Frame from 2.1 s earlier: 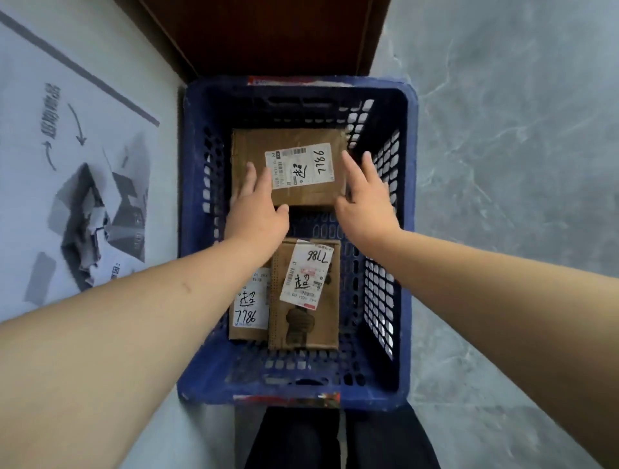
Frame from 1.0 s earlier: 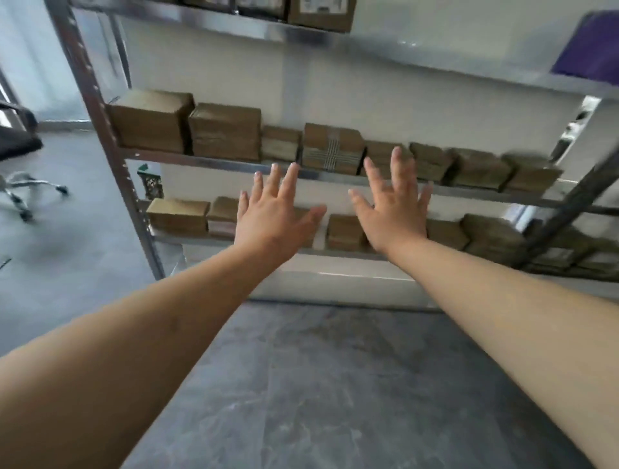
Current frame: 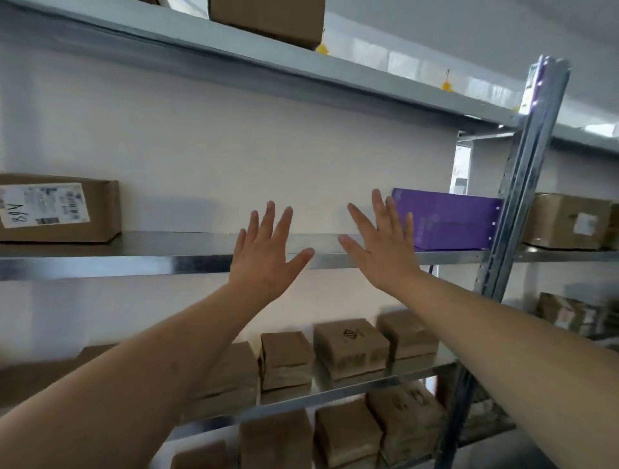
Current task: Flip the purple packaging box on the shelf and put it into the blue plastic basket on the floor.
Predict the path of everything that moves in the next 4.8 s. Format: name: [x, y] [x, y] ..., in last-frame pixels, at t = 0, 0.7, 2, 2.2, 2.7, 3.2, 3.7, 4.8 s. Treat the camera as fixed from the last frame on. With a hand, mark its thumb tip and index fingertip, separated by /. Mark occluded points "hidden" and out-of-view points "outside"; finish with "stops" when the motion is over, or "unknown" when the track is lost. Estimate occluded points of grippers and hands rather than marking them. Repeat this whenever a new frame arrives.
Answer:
purple MIANXIANG box: [448, 220] [448, 220] [465, 192] [467, 185] [446, 191] [440, 187] [441, 196] [443, 194]
left hand: [311, 245]/[286, 202] [374, 230]/[359, 202] [348, 196]/[349, 215] [340, 195]/[350, 204] [332, 201]/[341, 208] [339, 214]/[343, 208] [331, 202]/[335, 212] [335, 200]/[342, 215]
right hand: [342, 232]/[353, 200] [408, 217]/[410, 199] [454, 193]/[430, 195] [448, 191]/[432, 193] [417, 210]/[416, 215] [413, 210]/[410, 211] [418, 207]/[414, 217] [417, 213]/[420, 220]

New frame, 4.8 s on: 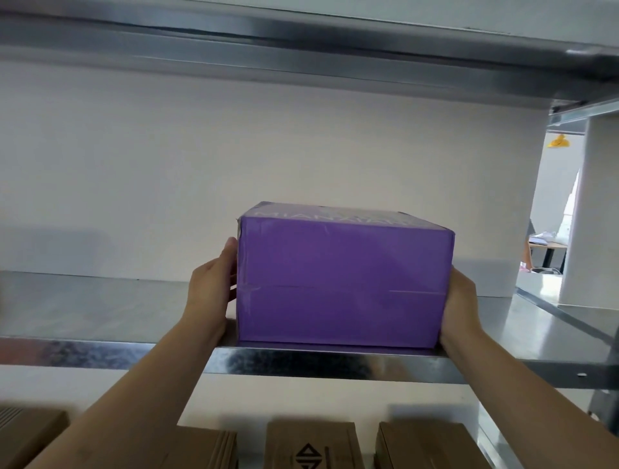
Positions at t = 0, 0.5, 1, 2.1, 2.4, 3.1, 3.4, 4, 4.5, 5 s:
purple MIANXIANG box: [344, 277] [341, 231] [340, 245] [323, 225] [335, 218] [321, 216] [323, 222] [330, 229] [326, 227] [333, 229]
left hand: [239, 240]/[249, 269] [234, 248]/[253, 247] [247, 261]/[248, 278] [193, 237]/[217, 233] [214, 229]/[237, 220] [284, 257]/[272, 222] [277, 253]/[272, 226] [301, 277]/[274, 229] [302, 279]/[274, 236] [300, 277]/[280, 250]
right hand: [428, 267]/[427, 284] [433, 258]/[422, 249] [422, 248]/[412, 247] [403, 258]/[448, 219] [422, 253]/[439, 239] [383, 273]/[391, 279] [374, 285]/[379, 287] [361, 301]/[376, 257] [361, 307]/[373, 256] [373, 287]/[379, 261]

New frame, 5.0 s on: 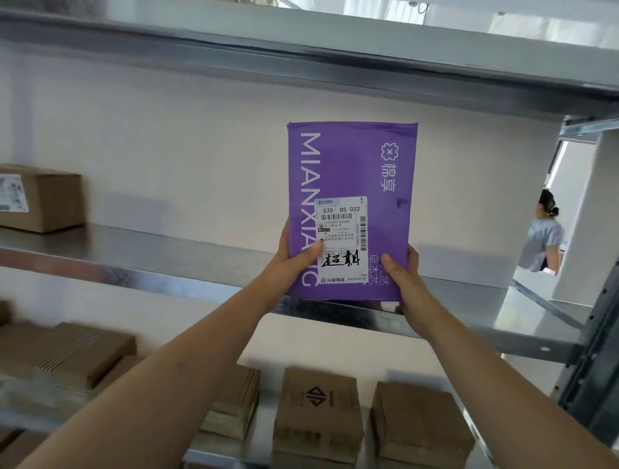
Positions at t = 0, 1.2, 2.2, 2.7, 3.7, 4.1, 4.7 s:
purple MIANXIANG box: [351, 212] outside hidden hidden hidden hidden hidden
left hand: [323, 245]/[309, 225] outside unknown
right hand: [376, 257]/[386, 242] outside unknown

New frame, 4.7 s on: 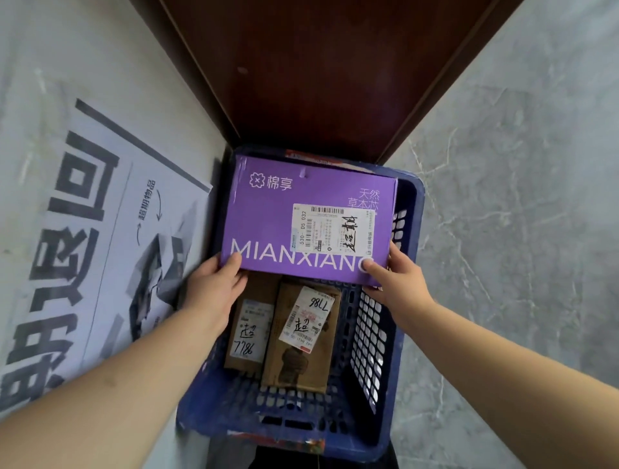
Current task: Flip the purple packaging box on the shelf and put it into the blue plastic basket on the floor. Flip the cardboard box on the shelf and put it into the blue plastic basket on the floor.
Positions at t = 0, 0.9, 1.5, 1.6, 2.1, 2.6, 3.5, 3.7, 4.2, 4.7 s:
purple MIANXIANG box: [311, 220] [354, 239] hidden hidden hidden hidden hidden hidden hidden hidden
left hand: [238, 255]/[239, 249] [425, 278]/[356, 241] unknown
right hand: [363, 263]/[372, 238] [513, 316]/[556, 304] unknown

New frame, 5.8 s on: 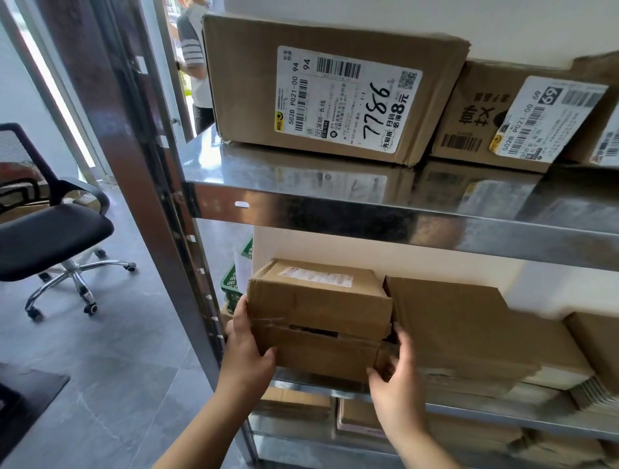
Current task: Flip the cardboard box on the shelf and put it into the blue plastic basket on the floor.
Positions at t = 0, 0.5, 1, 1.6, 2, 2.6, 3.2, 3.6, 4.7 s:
cardboard box with creased taped top and white label: [320, 319] [315, 310] [313, 312] [319, 314] [317, 311] [312, 306] [305, 305] stops
left hand: [273, 346]/[246, 291] [288, 323]/[251, 303] [266, 306]/[249, 295] [272, 336]/[253, 311] [277, 351]/[260, 318] [283, 366]/[261, 332] [283, 380]/[272, 354] [370, 379]/[363, 375] [396, 383]/[383, 363]
right hand: [367, 372]/[392, 326] [347, 369]/[369, 338] [369, 328]/[378, 325] [374, 357]/[386, 343] [365, 365]/[378, 344] [361, 352]/[358, 359] [364, 374]/[364, 379] [515, 379]/[521, 390] [517, 389]/[522, 370]

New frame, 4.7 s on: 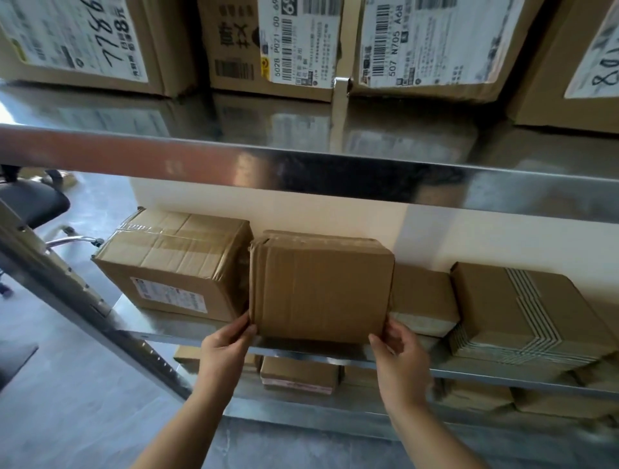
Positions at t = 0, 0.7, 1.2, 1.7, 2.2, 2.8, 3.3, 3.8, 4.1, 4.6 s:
brown cardboard box with 7786 label: [322, 288] [319, 282] [318, 281] [319, 289] [315, 284] [313, 286] [317, 286] [309, 277] [310, 277] [305, 275]
left hand: [252, 332]/[248, 315] [252, 314]/[265, 307] [254, 279]/[248, 266] [253, 324]/[249, 302] [263, 319]/[260, 324] [250, 288]/[251, 291] [251, 322]/[251, 305] [250, 318]/[246, 307] [250, 315]/[246, 308] [244, 307]/[246, 311]
right hand: [372, 335]/[384, 318] [384, 327]/[374, 323] [379, 289]/[384, 279] [378, 332]/[384, 319] [362, 341]/[364, 342] [374, 309]/[382, 296] [374, 334]/[381, 316] [359, 318]/[364, 315] [353, 324]/[354, 322] [362, 330]/[362, 327]

